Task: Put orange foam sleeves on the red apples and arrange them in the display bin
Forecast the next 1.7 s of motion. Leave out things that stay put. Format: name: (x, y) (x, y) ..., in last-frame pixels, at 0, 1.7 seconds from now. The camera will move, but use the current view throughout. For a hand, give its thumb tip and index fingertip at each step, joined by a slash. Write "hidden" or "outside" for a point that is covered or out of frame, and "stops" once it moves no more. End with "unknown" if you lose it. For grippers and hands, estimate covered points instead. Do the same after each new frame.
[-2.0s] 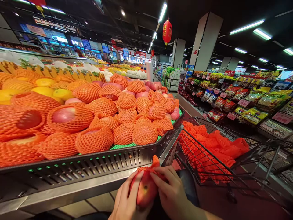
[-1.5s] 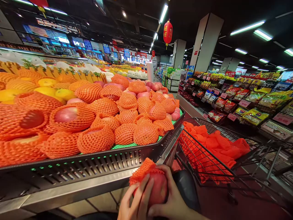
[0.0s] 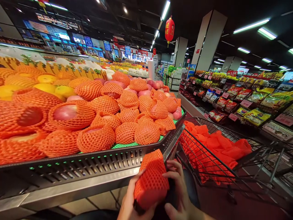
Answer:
orange foam sleeve: (152, 178) (145, 180)
left hand: (152, 193)/(143, 173) (135, 186)/(150, 182)
right hand: (161, 206)/(162, 177) (159, 194)/(159, 176)

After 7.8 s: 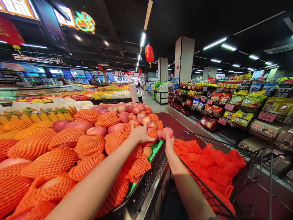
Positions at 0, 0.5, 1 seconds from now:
left hand: (154, 138)/(147, 127) (158, 143)/(154, 136) (155, 146)/(153, 143)

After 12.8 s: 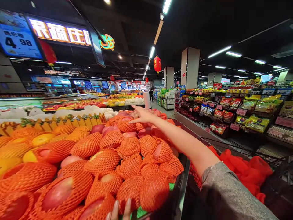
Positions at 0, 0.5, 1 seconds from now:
right hand: (129, 125)/(131, 106) (170, 159)/(165, 148) (175, 160)/(167, 146)

